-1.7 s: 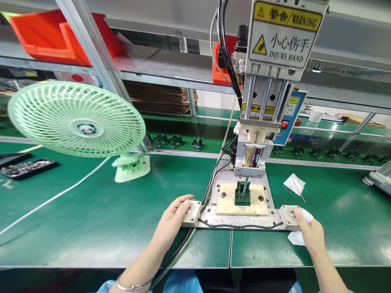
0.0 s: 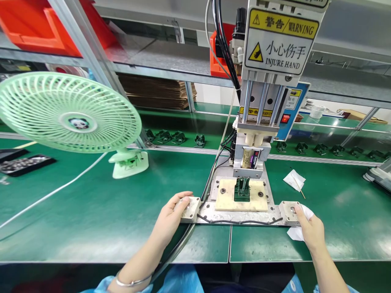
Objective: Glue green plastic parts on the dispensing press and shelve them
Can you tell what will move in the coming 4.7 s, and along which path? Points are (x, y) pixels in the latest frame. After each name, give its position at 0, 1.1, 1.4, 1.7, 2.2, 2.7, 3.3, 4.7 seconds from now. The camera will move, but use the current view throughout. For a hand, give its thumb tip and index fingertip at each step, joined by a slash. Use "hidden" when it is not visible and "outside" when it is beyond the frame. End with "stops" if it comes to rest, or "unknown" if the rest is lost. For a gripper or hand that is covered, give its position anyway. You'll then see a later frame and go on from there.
white wiping tissue: (301, 224) hidden hidden (300, 223) (301, 223) (302, 224) (301, 222) outside
green plastic part: (242, 191) (242, 191) (242, 191) (242, 191) (242, 191) (242, 191) (243, 193) outside
left hand: (190, 196)/(191, 195) (191, 199)/(193, 199) (191, 199)/(192, 197) (191, 198)/(190, 195) (191, 198)/(190, 196) (243, 201)/(236, 174) (250, 206)/(242, 181) outside/(246, 275)

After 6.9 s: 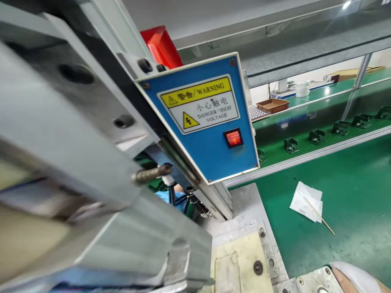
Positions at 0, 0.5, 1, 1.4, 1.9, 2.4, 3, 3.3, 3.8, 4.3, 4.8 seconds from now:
green plastic part: hidden hidden (144, 278) outside outside (231, 280) (230, 275) stops

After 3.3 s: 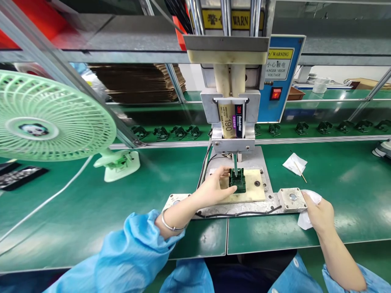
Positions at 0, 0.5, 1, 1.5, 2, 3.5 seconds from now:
left hand: (238, 188)/(234, 171) (177, 180)/(172, 176) (181, 195)/(182, 189) (181, 195)/(182, 193) stops
right hand: (302, 192)/(300, 194) (306, 194)/(303, 195) (291, 193)/(293, 193) (297, 192)/(298, 194) stops

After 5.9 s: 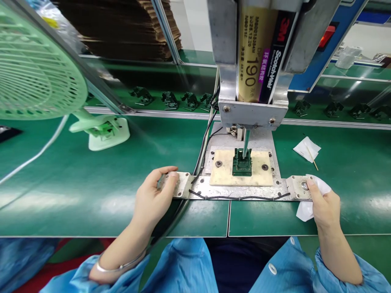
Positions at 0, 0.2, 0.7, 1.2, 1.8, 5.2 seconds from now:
white wiping tissue: (310, 199) (310, 198) (309, 198) (311, 198) (297, 281) (322, 210)
green plastic part: (242, 164) (242, 164) (242, 168) (233, 238) (229, 283) hidden
left hand: (178, 173)/(177, 171) (213, 176)/(206, 152) (250, 172)/(248, 163) (229, 273)/(232, 210) outside/(205, 285) (218, 136)/(219, 127)
right hand: (307, 180)/(305, 181) (307, 180)/(305, 182) (306, 180)/(303, 181) (308, 179)/(307, 179) (276, 264)/(282, 259) (318, 198)/(319, 204)

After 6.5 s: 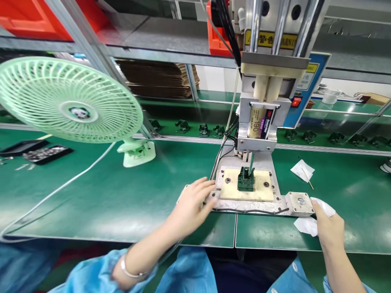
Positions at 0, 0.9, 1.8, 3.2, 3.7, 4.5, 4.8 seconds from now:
left hand: (215, 199)/(217, 187) (249, 216)/(248, 192) (193, 189)/(195, 184) stops
right hand: (311, 200)/(312, 203) (305, 197)/(306, 200) stops

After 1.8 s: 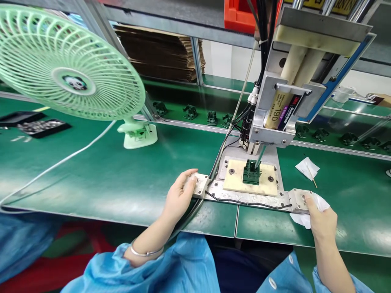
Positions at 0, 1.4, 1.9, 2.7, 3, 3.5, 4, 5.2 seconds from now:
left hand: (196, 177)/(197, 172) (195, 176)/(198, 173) (196, 176)/(198, 173) (196, 176)/(198, 174) (196, 176)/(198, 174) (196, 176)/(197, 174) (196, 176)/(197, 173) (259, 176)/(251, 165)

